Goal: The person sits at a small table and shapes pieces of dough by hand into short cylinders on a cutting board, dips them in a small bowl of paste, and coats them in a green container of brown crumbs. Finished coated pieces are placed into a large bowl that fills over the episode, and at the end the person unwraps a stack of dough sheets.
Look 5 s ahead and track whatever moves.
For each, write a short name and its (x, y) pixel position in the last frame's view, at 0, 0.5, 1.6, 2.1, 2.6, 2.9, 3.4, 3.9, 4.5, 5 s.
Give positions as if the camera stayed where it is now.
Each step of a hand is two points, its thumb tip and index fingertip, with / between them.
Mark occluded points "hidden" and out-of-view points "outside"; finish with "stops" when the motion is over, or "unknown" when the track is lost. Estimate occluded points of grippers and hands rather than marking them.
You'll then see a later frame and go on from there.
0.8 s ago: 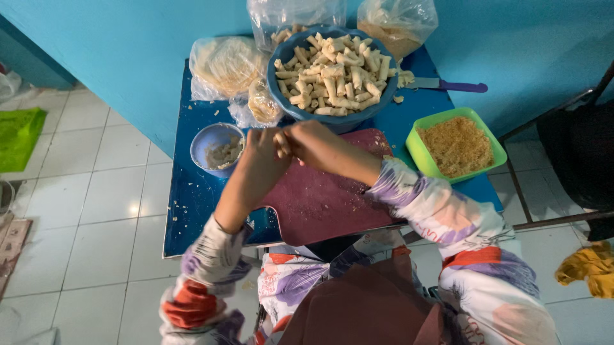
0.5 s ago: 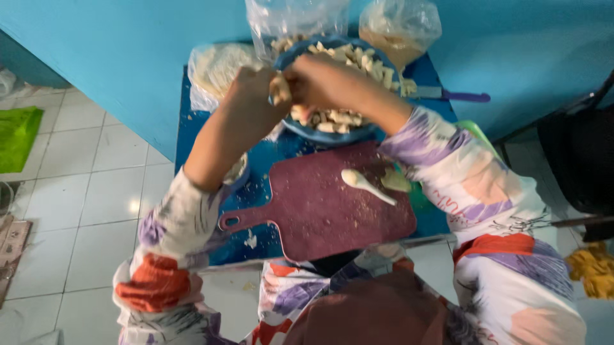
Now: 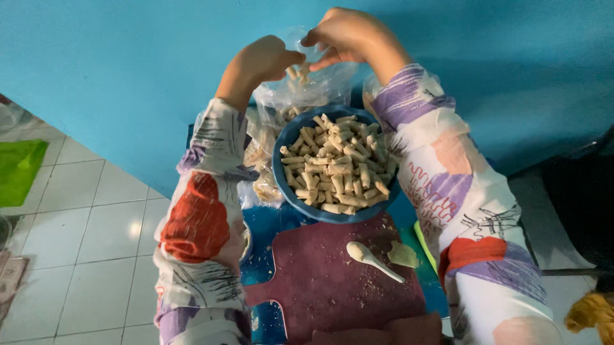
small clear plastic bag: (262, 186) (262, 186) (284, 172) (342, 235) (352, 261) (336, 252) (366, 259) (385, 271) (400, 274) (402, 275)
folded stack of dough sheets: (269, 184) (269, 184) (258, 165) (298, 237) (293, 235) (309, 239) (321, 241) (352, 260) (361, 253) (365, 258)
left hand: (320, 53)/(295, 69) (242, 162)/(250, 149) (270, 175)/(254, 129) (259, 241)/(279, 208) (277, 234)/(275, 214) (297, 251)/(280, 214) (323, 258)/(284, 219) (363, 285)/(332, 246) (354, 271)/(334, 232) (331, 263)/(321, 229)
right hand: (287, 38)/(297, 46) (334, 172)/(325, 161) (340, 184)/(315, 174) (379, 199)/(370, 196) (431, 229)/(435, 277) (379, 259)/(370, 253) (391, 266)/(377, 270) (357, 282)/(357, 229) (387, 264)/(371, 220) (390, 275)/(385, 248)

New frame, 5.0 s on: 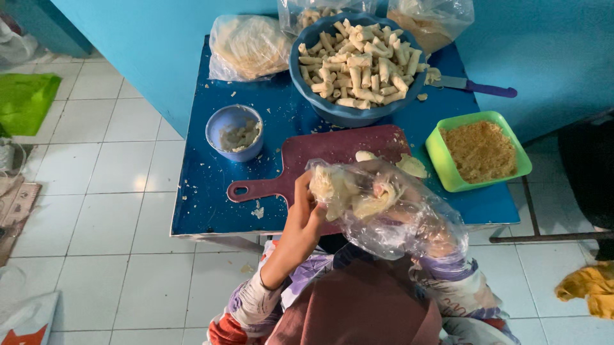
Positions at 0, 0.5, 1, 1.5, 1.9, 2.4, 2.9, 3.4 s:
small clear plastic bag: (389, 209) (396, 214) (391, 217) (377, 221) (384, 210) (362, 123) (253, 28) (239, 46)
folded stack of dough sheets: (355, 194) (367, 201) (362, 211) (358, 214) (358, 196) (478, 144) (393, 167) (338, 182)
left hand: (323, 202)/(316, 171) (330, 198)/(326, 173) (337, 211)/(321, 211) (323, 208)/(314, 208) (327, 217)/(328, 183) (276, 146)/(304, 115) (265, 84)/(269, 46) (335, 217)/(320, 165)
right hand: (378, 212)/(377, 189) (374, 218)/(368, 195) (357, 226)/(350, 183) (344, 231)/(337, 195) (358, 198)/(352, 173) (509, 136)/(475, 104) (413, 154)/(396, 136) (348, 178)/(346, 163)

